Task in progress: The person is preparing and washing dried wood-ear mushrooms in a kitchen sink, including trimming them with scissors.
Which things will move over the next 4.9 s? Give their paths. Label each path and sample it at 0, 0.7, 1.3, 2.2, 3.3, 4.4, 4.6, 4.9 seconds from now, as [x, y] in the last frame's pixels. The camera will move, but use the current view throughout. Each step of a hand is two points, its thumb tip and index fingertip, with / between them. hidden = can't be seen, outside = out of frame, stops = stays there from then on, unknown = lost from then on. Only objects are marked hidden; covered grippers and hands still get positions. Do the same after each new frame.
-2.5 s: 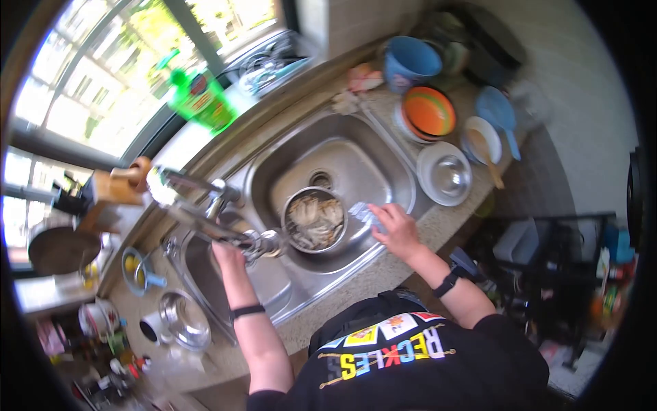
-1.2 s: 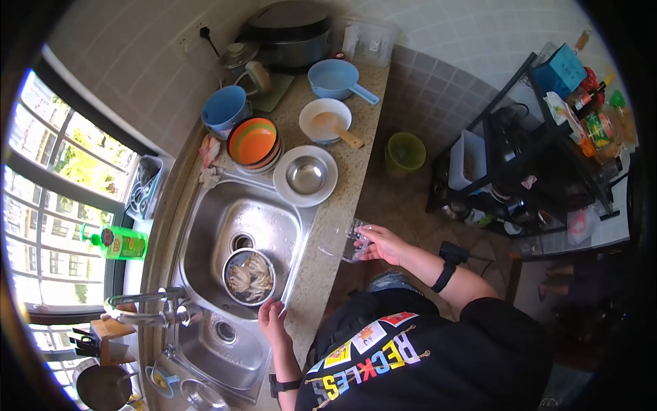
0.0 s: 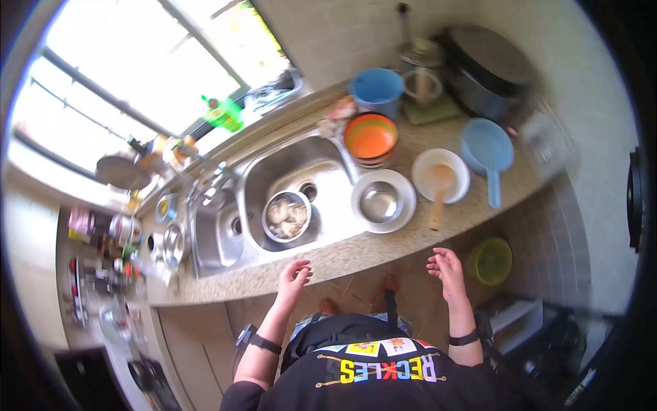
black-handled kitchen scissors: hidden [139, 140] [139, 140] [142, 135] [144, 243] [281, 271] [291, 268] [297, 267]
empty stainless steel bowl: [172, 244] [172, 244] [172, 244] [172, 244] [172, 244] [225, 232] [231, 233] [233, 232]
left hand: [306, 267]/[308, 260] [223, 343]/[224, 338] [205, 353]/[205, 350] [195, 330]/[197, 328] [169, 270]/[175, 268] [223, 246]/[225, 245] [226, 247]/[229, 246] [230, 249]/[232, 248]
right hand: [438, 254]/[435, 249] [198, 241]/[196, 234] [141, 215]/[146, 210] [145, 136]/[146, 132] [151, 253]/[153, 256] [285, 295]/[290, 293] [294, 296]/[298, 292] [299, 293]/[301, 287]

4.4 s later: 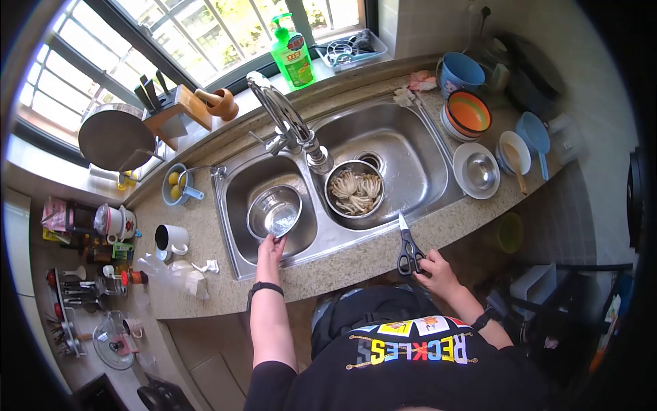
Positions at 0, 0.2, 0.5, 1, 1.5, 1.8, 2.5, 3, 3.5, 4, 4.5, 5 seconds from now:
black-handled kitchen scissors: [408, 248] [408, 244] [408, 242] [409, 239] [433, 231] [437, 222] hidden hidden hidden [441, 229] stops
left hand: [274, 231]/[276, 230] [274, 232]/[276, 230] [275, 235]/[277, 233] [268, 228]/[257, 232] [302, 202]/[306, 197] [314, 210]/[317, 205] [240, 220]/[241, 216] [215, 162]/[217, 157] [248, 155]/[252, 152] [255, 206]/[256, 199] [242, 311]/[243, 304] [272, 382]/[271, 377]
right hand: [418, 273]/[426, 270] [416, 274]/[423, 268] [413, 270]/[420, 263] [402, 260]/[420, 258] [435, 247]/[448, 243] [438, 229]/[450, 226] [337, 159]/[337, 160] [396, 200]/[397, 192] [403, 191]/[401, 183] [390, 193]/[386, 185] [343, 262]/[334, 257] [334, 362]/[327, 359]

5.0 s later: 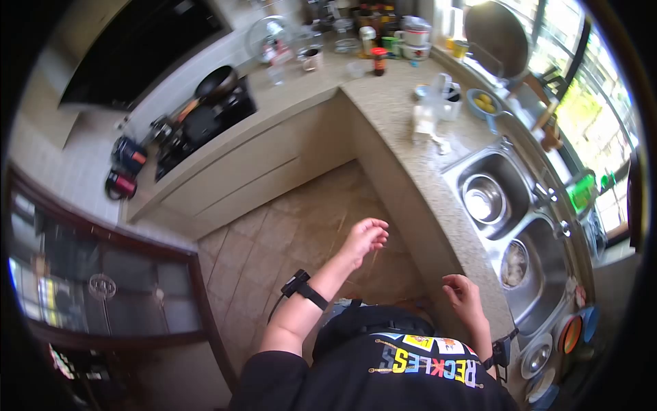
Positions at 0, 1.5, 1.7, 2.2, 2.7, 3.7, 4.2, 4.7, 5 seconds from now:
left hand: [380, 225]/[385, 223] [270, 334]/[274, 328] [281, 340]/[283, 334] [188, 321]/[187, 315] [241, 215]/[245, 209] [400, 185]/[404, 182] [299, 178]/[301, 178] [328, 149]/[329, 151] [362, 179]/[360, 171]
right hand: [447, 286]/[448, 279] [348, 312]/[339, 308] [351, 311]/[342, 307] [336, 293]/[331, 284] [378, 348]/[382, 340] [468, 331]/[471, 321] [436, 315]/[438, 303] [438, 323]/[440, 312] [441, 319]/[442, 308]

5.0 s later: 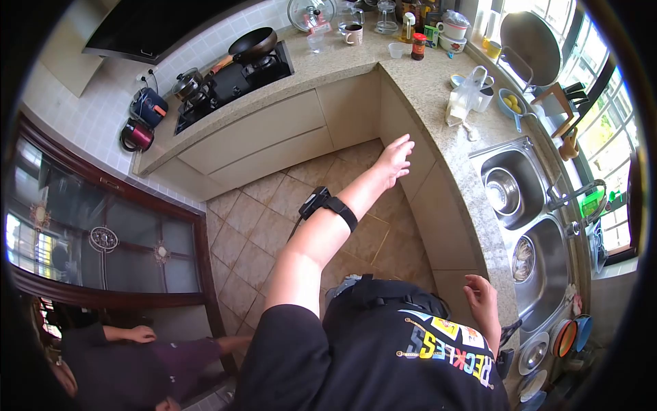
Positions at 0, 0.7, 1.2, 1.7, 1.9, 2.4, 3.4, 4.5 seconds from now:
left hand: [411, 140]/[405, 135] [395, 190]/[398, 187] [390, 194]/[395, 195] [400, 181]/[404, 182] [401, 177]/[406, 179] [405, 146]/[408, 149] [474, 145]/[466, 133] [551, 176]/[553, 157]
right hand: [467, 287]/[469, 276] [473, 293]/[477, 283] [476, 297]/[481, 288] [495, 278]/[498, 270] [506, 269]/[508, 264] [529, 247]/[526, 244] [545, 218]/[543, 218] [577, 240]/[576, 242]

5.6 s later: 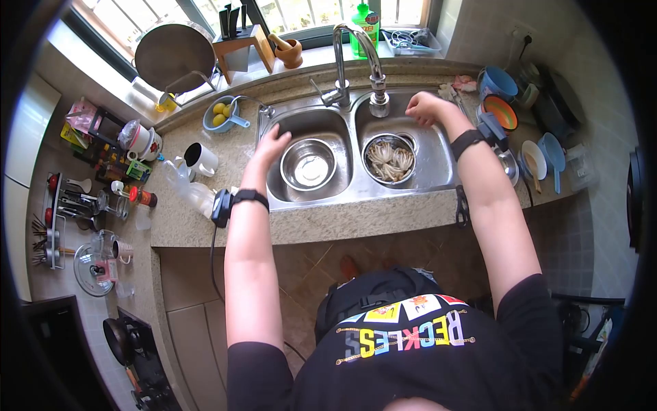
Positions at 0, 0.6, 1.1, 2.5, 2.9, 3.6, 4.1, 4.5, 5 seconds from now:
left hand: [290, 129]/[277, 120] [319, 62]/[305, 48] [335, 165]/[329, 159] [337, 156]/[341, 154] [351, 157]/[354, 155] [351, 164]/[353, 164] [374, 155]/[375, 154] [380, 152]/[382, 152] [328, 102]/[320, 103]
right hand: [407, 108]/[409, 109] [407, 84]/[410, 74] [418, 161]/[418, 160] [497, 128]/[491, 125] [411, 145]/[408, 144] [398, 157]/[399, 153] [380, 157]/[391, 152] [390, 151]/[394, 146] [396, 131]/[395, 128]

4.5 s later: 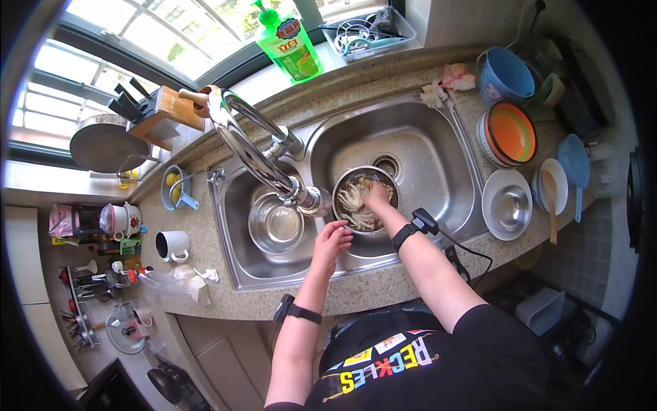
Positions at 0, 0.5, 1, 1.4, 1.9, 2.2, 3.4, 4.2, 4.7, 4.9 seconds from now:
black-handled kitchen scissors: [454, 259] [454, 259] [454, 259] [454, 259] [454, 259] [454, 259] [451, 247] [434, 253] [384, 250] [377, 251]
pale chicken foot: [368, 191] [359, 210] [333, 221] [327, 218] [329, 222] [341, 211] [342, 214] [342, 209] [355, 212] [361, 213]
left hand: [342, 224]/[346, 219] [267, 168]/[262, 164] [254, 138]/[257, 139] [252, 142]/[256, 143] [319, 191]/[318, 177] [339, 200]/[345, 194] [347, 204]/[351, 203] [350, 214]/[355, 205] [352, 216]/[356, 203] [353, 220]/[361, 206]
right hand: [365, 193]/[370, 181] [357, 198]/[358, 188] [332, 210]/[332, 201] [326, 209]/[323, 193] [331, 220]/[330, 207] [345, 214]/[348, 204] [446, 266]/[451, 258] [435, 283]/[434, 280] [376, 284]/[380, 277] [371, 284]/[376, 278]

